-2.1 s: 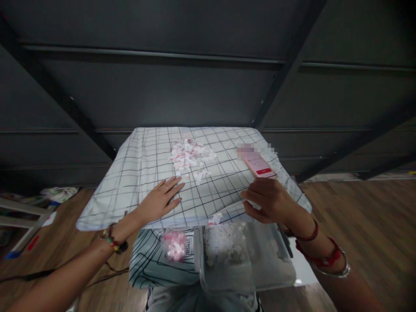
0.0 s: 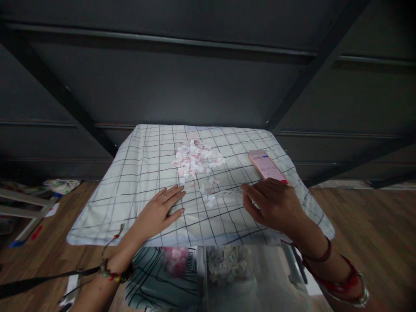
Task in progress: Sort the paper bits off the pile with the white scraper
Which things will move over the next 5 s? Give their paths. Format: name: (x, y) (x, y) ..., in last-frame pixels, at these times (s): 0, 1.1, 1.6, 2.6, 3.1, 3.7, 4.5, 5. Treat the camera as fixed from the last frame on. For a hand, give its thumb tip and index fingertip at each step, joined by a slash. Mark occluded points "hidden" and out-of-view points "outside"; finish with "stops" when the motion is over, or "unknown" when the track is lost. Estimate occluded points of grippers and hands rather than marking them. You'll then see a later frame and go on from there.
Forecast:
white plastic scraper: (228, 195) (237, 194) (245, 211) (250, 196) (242, 207) (246, 202) (235, 210) (240, 202)
cluster of white paper bits: (210, 199) (213, 202) (213, 202) (213, 202) (215, 205) (213, 203) (218, 210) (216, 213)
right hand: (247, 194)/(242, 191) (255, 193)/(252, 191) (265, 209)/(261, 206) (269, 200)/(266, 195) (265, 210)/(261, 206) (265, 206)/(262, 201) (255, 211)/(250, 207) (258, 205)/(255, 202)

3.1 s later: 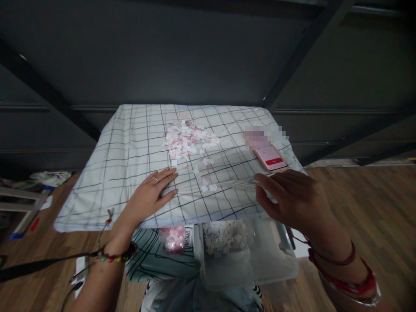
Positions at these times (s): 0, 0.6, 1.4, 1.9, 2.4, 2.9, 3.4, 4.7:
white plastic scraper: (235, 183) (240, 178) (228, 186) (233, 179) (225, 180) (222, 180) (222, 180) (230, 200)
right hand: (259, 185)/(255, 181) (259, 180)/(257, 176) (249, 186)/(244, 183) (252, 180)/(249, 177) (244, 177)/(240, 174) (238, 176)/(236, 176) (240, 179)/(237, 179) (256, 198)/(251, 199)

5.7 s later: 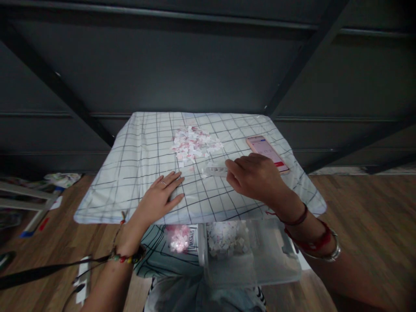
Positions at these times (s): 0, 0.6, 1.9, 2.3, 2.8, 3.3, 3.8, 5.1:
white plastic scraper: (214, 171) (226, 178) (233, 206) (217, 166) (211, 182) (226, 195) (215, 169) (229, 203)
right hand: (233, 168)/(233, 173) (245, 176)/(247, 181) (253, 195)/(249, 195) (235, 165)/(236, 169) (231, 178)/(230, 181) (244, 188)/(242, 189) (234, 171)/(230, 169) (251, 193)/(245, 195)

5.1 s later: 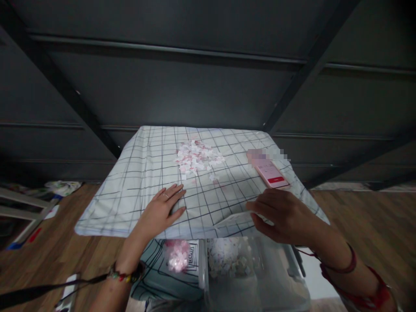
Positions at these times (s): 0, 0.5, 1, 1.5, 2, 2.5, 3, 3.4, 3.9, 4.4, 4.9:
white plastic scraper: (233, 219) (248, 190) (239, 177) (231, 180) (226, 183) (240, 186) (213, 202) (207, 203) (176, 226) (215, 191) (222, 176)
pink paper bit: (220, 188) (220, 188) (220, 188) (220, 188) (220, 188) (220, 188) (204, 207) (201, 207) hidden hidden hidden
left hand: (184, 207)/(186, 193) (184, 207)/(186, 192) (184, 207)/(186, 192) (184, 207)/(187, 192) (184, 207)/(187, 192) (184, 207)/(186, 192) (183, 209)/(184, 193) (163, 220)/(161, 197) (161, 222)/(158, 197) (162, 221)/(159, 196) (192, 205)/(185, 185)
right hand: (254, 210)/(248, 211) (268, 189)/(264, 187) (260, 176)/(258, 175) (248, 179)/(248, 181) (242, 183)/(240, 185) (258, 187)/(256, 185) (230, 202)/(227, 200) (223, 207)/(219, 204) (194, 233)/(190, 226) (233, 194)/(230, 191) (240, 174)/(239, 173)

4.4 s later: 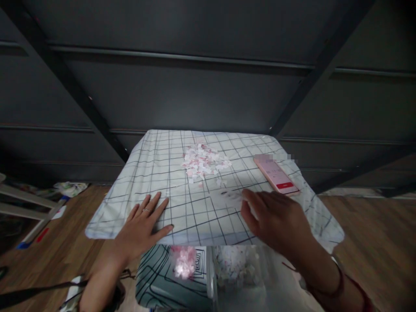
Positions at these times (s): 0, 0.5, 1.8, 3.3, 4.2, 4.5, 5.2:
white plastic scraper: (228, 198) (232, 181) (239, 178) (241, 198) (234, 202) (235, 203) (237, 215)
few white paper scraps: (221, 183) (221, 183) (221, 183) (222, 208) (220, 211) (220, 211) (213, 218)
left hand: (171, 225)/(167, 200) (201, 210)/(193, 189) stops
right hand: (246, 201)/(242, 198) (251, 180)/(249, 179) (259, 177)/(258, 176) (261, 200)/(256, 196) (253, 199)/(252, 201) (256, 200)/(252, 198) (259, 212)/(252, 207)

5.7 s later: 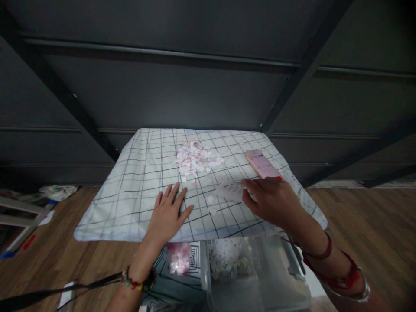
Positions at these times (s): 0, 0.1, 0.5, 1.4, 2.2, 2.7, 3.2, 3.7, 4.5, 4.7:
white plastic scraper: (229, 192) (229, 192) (231, 190) (224, 202) (219, 216) (235, 225) (248, 184) (226, 172) (214, 177) (208, 179)
few white paper scraps: (212, 204) (212, 204) (212, 204) (209, 209) (209, 225) hidden hidden hidden hidden hidden
right hand: (246, 190)/(243, 188) (248, 189)/(244, 188) (252, 186)/(249, 185) (244, 201)/(241, 198) (242, 203)/(234, 208) (258, 214)/(251, 220) (276, 184)/(260, 175) (250, 169)/(238, 169) (237, 171)/(226, 173) (231, 174)/(221, 176)

